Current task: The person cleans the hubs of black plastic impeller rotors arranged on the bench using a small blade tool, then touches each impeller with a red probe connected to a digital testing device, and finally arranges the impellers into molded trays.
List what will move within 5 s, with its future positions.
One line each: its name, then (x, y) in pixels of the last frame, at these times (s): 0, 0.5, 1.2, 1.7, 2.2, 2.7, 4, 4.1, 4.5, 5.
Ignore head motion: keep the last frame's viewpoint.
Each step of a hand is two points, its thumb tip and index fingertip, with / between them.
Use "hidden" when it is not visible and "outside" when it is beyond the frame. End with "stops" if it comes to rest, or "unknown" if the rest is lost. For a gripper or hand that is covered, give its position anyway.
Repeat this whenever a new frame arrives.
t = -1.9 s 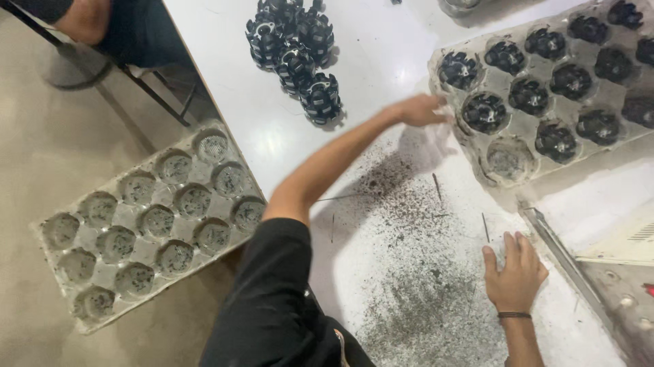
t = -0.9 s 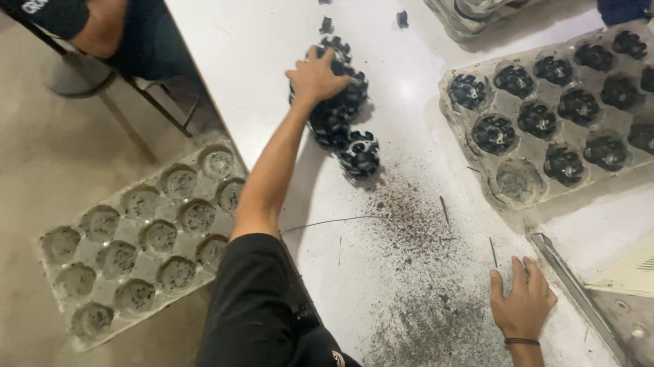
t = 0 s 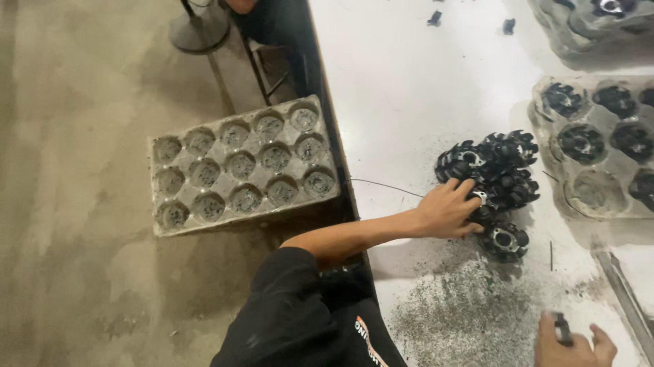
black plastic impeller: (561, 329) outside outside outside outside outside outside stops
black plastic impeller: (474, 202) outside outside outside stops
black plastic impeller: (504, 241) (504, 241) (504, 241) (511, 242) outside outside outside outside outside outside
black plastic impeller: hidden hidden hidden hidden (520, 266) (520, 266) (517, 265) (517, 264) outside outside
left hand: (478, 230)/(475, 203) outside outside (510, 263)/(505, 239) outside outside (533, 312)/(552, 282) (513, 292)/(518, 260) outside outside
right hand: (545, 320)/(563, 329) (531, 366)/outside outside outside outside outside outside outside outside outside

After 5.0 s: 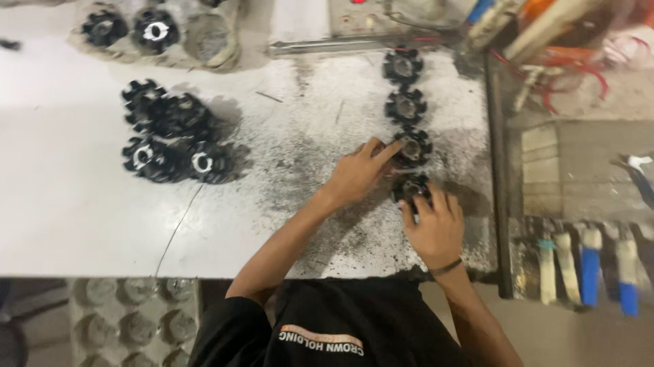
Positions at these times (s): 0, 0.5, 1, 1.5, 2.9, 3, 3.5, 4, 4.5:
black plastic impeller: (205, 162) (217, 157) (405, 247) (415, 235) stops
black plastic impeller: hidden hidden (260, 166) (257, 165) (360, 69) stops
black plastic impeller: (185, 113) (185, 113) (185, 113) (185, 113) (359, 118) (360, 112) (361, 107) stops
black plastic impeller: hidden hidden hidden hidden (204, 120) (204, 120) (204, 119) (358, 164) (365, 149)
left hand: (387, 166)/(392, 138) (243, 168)/(221, 161) (392, 248)/(409, 231) (313, 184)/(298, 164) (363, 93)/(360, 75) (365, 87)/(361, 70) (238, 122)/(209, 107) (358, 170)/(355, 152) (294, 126)/(279, 104)
right hand: (404, 207)/(418, 200) (402, 217)/(414, 201) (410, 259)/(413, 237) (401, 248)/(417, 233) (350, 146)/(366, 132) (349, 134)/(365, 119) (364, 148)/(376, 122) (366, 161)/(368, 143) (356, 179)/(372, 156)

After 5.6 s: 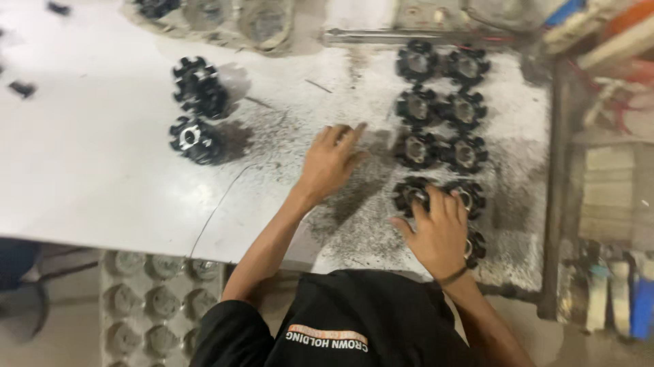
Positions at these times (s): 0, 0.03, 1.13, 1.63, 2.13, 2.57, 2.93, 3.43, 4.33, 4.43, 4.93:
black plastic impeller: (190, 137) (190, 137) (409, 245) (415, 238) (410, 247) stops
black plastic impeller: hidden hidden (271, 143) (273, 141) (352, 181) (355, 144) (354, 143) (352, 142) (364, 92) (364, 92) (371, 76)
black plastic impeller: hidden hidden hidden hidden (296, 147) (324, 181) (359, 203) (362, 202) (363, 175) (362, 174) (363, 141)
left hand: (356, 153)/(353, 125) (332, 146)/(324, 120) (404, 221)/(412, 197) (294, 161)/(273, 144) (315, 186)/(324, 165) (329, 207)/(326, 187) (353, 192)/(350, 173) (354, 165)/(352, 143) (367, 112)/(367, 92) (366, 111)/(367, 92) (370, 98)/(374, 79)
right hand: (395, 217)/(417, 204) (396, 217)/(416, 203) (398, 268)/(413, 248) (392, 250)/(408, 230) (352, 207)/(358, 187) (351, 165)/(360, 152) (361, 218)/(364, 195) (361, 225)/(372, 203) (358, 199)/(369, 181) (358, 199)/(369, 181) (358, 166)/(370, 152)

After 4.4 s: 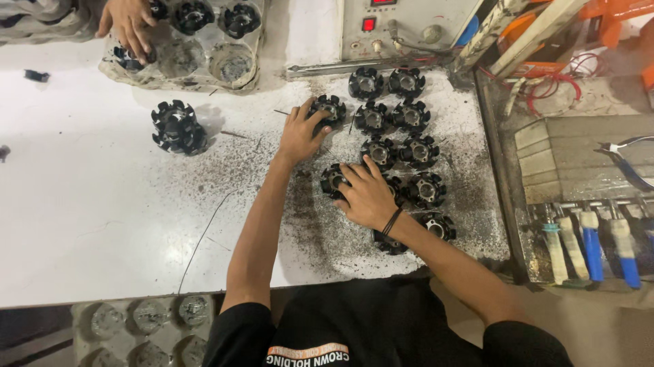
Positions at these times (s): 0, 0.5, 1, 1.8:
black plastic impeller: (327, 112) (331, 98) (327, 87) (325, 86)
black plastic impeller: (336, 180) (332, 152) (332, 123) (330, 121)
black plastic impeller: (175, 123) (175, 123) (175, 123) (321, 167)
left hand: (331, 128)/(329, 112) (333, 117)/(334, 101) (331, 102)/(332, 83) (320, 181)/(313, 163)
right hand: (336, 204)/(344, 187) (332, 176)/(340, 162) (327, 144)/(337, 130) (338, 145)/(338, 127)

